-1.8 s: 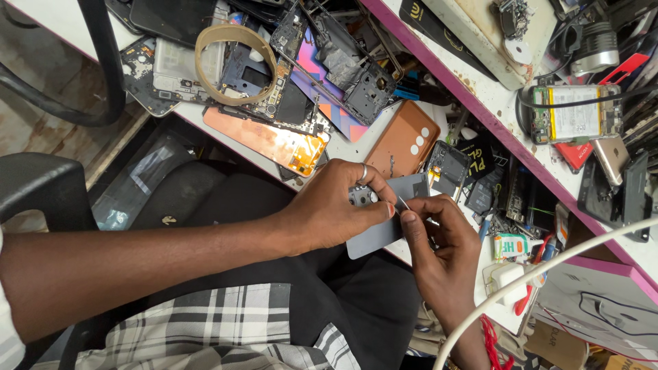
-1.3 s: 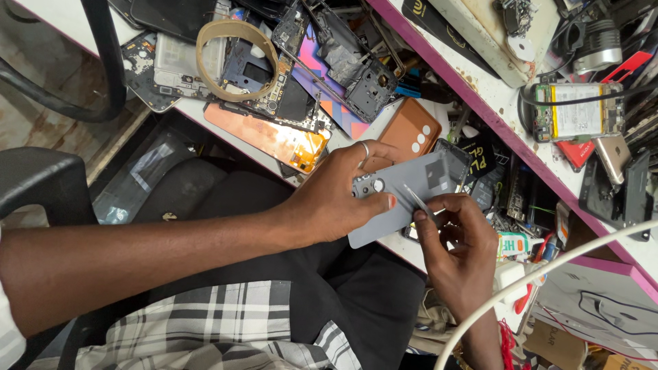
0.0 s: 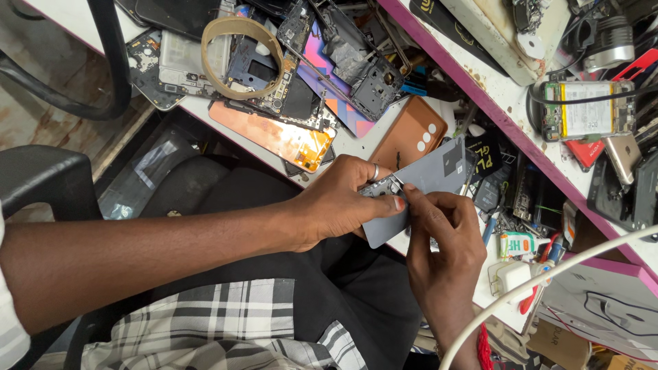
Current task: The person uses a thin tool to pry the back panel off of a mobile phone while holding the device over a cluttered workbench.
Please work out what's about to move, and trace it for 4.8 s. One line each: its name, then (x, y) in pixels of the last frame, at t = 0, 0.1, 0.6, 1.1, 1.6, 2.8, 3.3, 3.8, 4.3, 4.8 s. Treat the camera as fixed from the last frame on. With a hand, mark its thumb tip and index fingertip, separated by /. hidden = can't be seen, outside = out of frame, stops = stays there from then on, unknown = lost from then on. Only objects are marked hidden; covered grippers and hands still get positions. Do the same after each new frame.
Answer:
metal tweezers: (402, 185) (401, 184) (401, 185) (403, 182) (412, 187) (414, 188) (417, 195) (421, 195) (424, 197) (427, 205)
left hand: (401, 205)/(405, 198) (403, 204)/(408, 199) (406, 207)/(413, 198) (406, 205)/(414, 197) (410, 205)/(417, 199) (410, 207)/(416, 189) (412, 197)/(420, 181) (411, 203)/(424, 188) (413, 208)/(422, 196) (413, 209)/(418, 189)
right hand: (418, 215)/(409, 186) (417, 216)/(409, 185) (417, 224)/(412, 185) (414, 213)/(413, 185) (428, 220)/(421, 188) (425, 201)/(423, 183) (422, 206)/(424, 194) (429, 203)/(429, 199) (431, 201)/(434, 204) (424, 211)/(437, 206)

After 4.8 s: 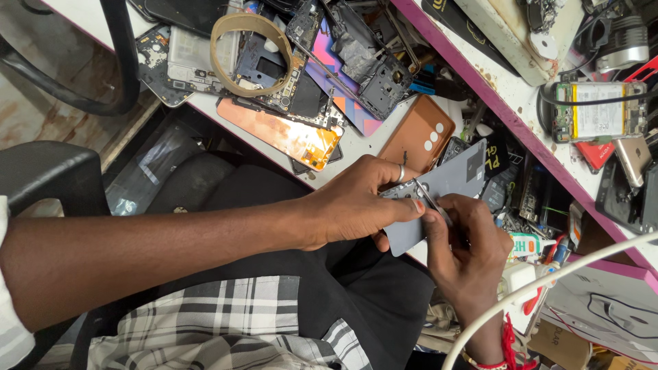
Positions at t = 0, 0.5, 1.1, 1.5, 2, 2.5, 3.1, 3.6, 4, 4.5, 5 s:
grey phone back panel: (439, 189) (437, 189) (435, 187) (430, 183) (433, 181) (434, 175) (425, 177) (429, 181) (438, 165) (441, 164) (433, 175)
metal tweezers: (435, 205) (425, 198) (419, 199) (425, 192) (422, 193) (422, 197) (430, 188) (422, 195) (428, 191) (423, 197) (415, 198)
left hand: (422, 208)/(427, 189) (420, 207)/(425, 189) (416, 205)/(426, 189) (416, 198)/(425, 186) (421, 197)/(426, 186) (418, 183)/(423, 183) (413, 181)/(418, 186) (417, 189)/(416, 193) (414, 199)/(418, 173) (408, 197)/(416, 181) (404, 208)/(408, 193)
right hand: (433, 211)/(446, 206) (435, 203)/(441, 201) (424, 207)/(432, 211) (433, 201)/(436, 193) (430, 204)/(438, 202) (432, 204)/(434, 200) (443, 198)/(439, 190) (431, 203)/(427, 201) (428, 204)/(441, 199) (420, 205)/(426, 190) (421, 212)/(420, 199)

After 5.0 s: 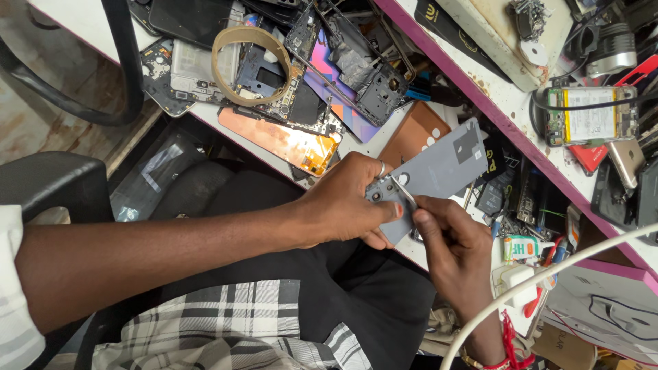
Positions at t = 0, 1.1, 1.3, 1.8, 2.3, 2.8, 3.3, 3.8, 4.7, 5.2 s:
grey phone back panel: (429, 178) (429, 160) (432, 164) (418, 160) (417, 159) (419, 160) (423, 156) (417, 150) (416, 164) (429, 163)
metal tweezers: (412, 200) (425, 195) (419, 199) (413, 188) (424, 184) (420, 186) (418, 199) (412, 192) (410, 200) (403, 213)
left hand: (401, 210)/(405, 196) (406, 194)/(407, 175) (402, 200)/(406, 176) (398, 193)/(398, 172) (402, 193)/(400, 176) (399, 196)/(399, 173) (409, 184)/(408, 182) (400, 172)/(398, 178) (405, 171)/(401, 184) (409, 179)/(403, 196)
right hand: (418, 214)/(418, 201) (454, 216)/(441, 206) (449, 222)/(434, 213) (453, 229)/(439, 210) (463, 214)/(464, 198) (453, 214)/(450, 207) (451, 221)/(442, 216) (442, 225)/(437, 210) (427, 231)/(425, 212) (417, 233)/(402, 240)

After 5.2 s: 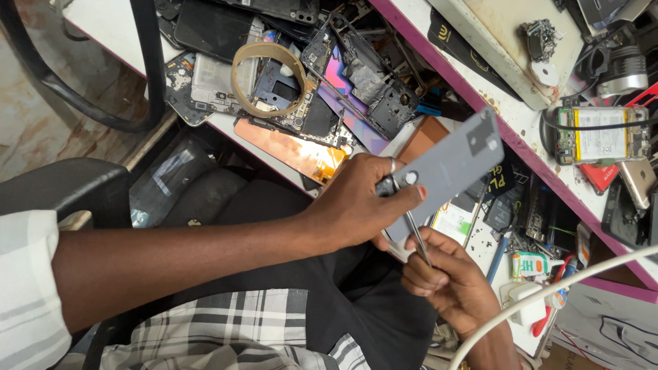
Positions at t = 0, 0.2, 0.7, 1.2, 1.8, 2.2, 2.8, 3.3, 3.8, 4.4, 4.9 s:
grey phone back panel: (440, 175) (424, 158) (444, 174) (452, 176) (455, 175) (433, 166) (435, 174) (440, 177) (458, 184) (451, 183) (461, 174)
metal tweezers: (412, 223) (408, 203) (411, 219) (415, 228) (416, 232) (406, 213) (411, 218) (412, 226) (425, 213) (425, 206) (421, 219)
left hand: (420, 190)/(413, 206) (411, 175)/(409, 185) (425, 192)/(415, 197) (427, 196)/(412, 206) (429, 198)/(408, 209) (420, 183)/(407, 187) (421, 190)/(407, 196) (426, 193)/(403, 209) (443, 205)/(421, 213) (437, 187)/(428, 204) (440, 190)/(439, 197)
right hand: (426, 244)/(411, 250) (425, 241)/(424, 227) (436, 239)/(411, 244) (434, 245)/(416, 255) (430, 247)/(415, 262) (428, 251)/(426, 235) (428, 250)/(429, 238) (420, 251)/(425, 236) (436, 244)/(423, 244) (443, 240)/(439, 234) (440, 238)/(414, 253)

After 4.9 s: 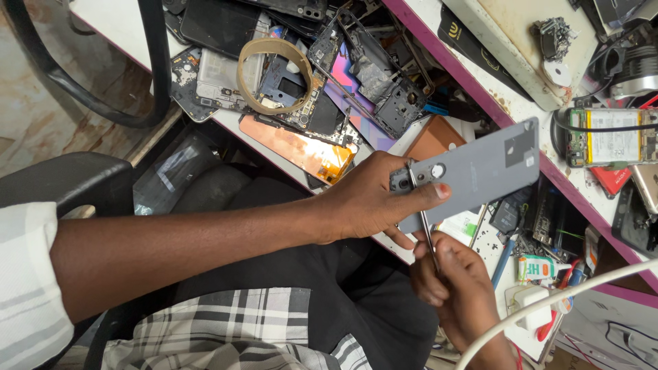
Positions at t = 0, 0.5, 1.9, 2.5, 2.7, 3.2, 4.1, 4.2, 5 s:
grey phone back panel: (467, 174) (466, 184) (467, 179) (458, 173) (462, 181) (457, 184) (467, 195) (469, 202) (466, 215)
metal tweezers: (425, 219) (421, 224) (418, 229) (410, 222) (414, 225) (410, 223) (413, 236) (412, 237) (409, 238)
left hand: (446, 190)/(443, 197) (448, 196)/(439, 203) (451, 193)/(440, 198) (453, 182)/(439, 184) (449, 192)/(440, 193) (448, 194)/(435, 207) (450, 206)/(439, 216) (448, 210)/(433, 208) (452, 219)/(423, 227)
right hand: (445, 239)/(417, 254) (439, 248)/(423, 259) (437, 255)/(409, 254) (426, 245)/(405, 242) (429, 246)/(413, 262) (425, 248)/(402, 253) (429, 251)/(412, 265) (427, 254)/(407, 265) (424, 257)/(403, 274)

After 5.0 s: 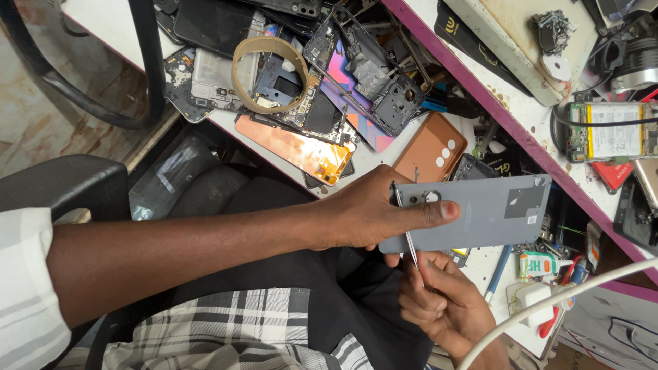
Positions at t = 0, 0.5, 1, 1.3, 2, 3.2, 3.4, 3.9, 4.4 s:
grey phone back panel: (467, 214) (463, 188) (460, 194) (453, 196) (463, 190) (458, 164) (465, 169) (460, 164) (459, 170)
metal tweezers: (409, 237) (426, 209) (435, 205) (431, 208) (441, 208) (436, 197) (441, 210) (434, 202) (435, 204)
left hand: (452, 217)/(423, 225) (434, 207)/(434, 174) (435, 201)/(430, 203) (428, 204)/(422, 212) (439, 191)/(431, 199) (427, 163)/(428, 168) (439, 167)/(440, 176) (431, 165)/(430, 172) (429, 171)/(431, 177)
right hand: (425, 256)/(404, 273) (431, 234)/(429, 240) (441, 232)/(447, 218) (447, 239)/(441, 225) (457, 230)/(457, 218) (461, 235)/(450, 226) (463, 240)/(446, 244) (454, 239)/(446, 228) (452, 242)/(453, 225)

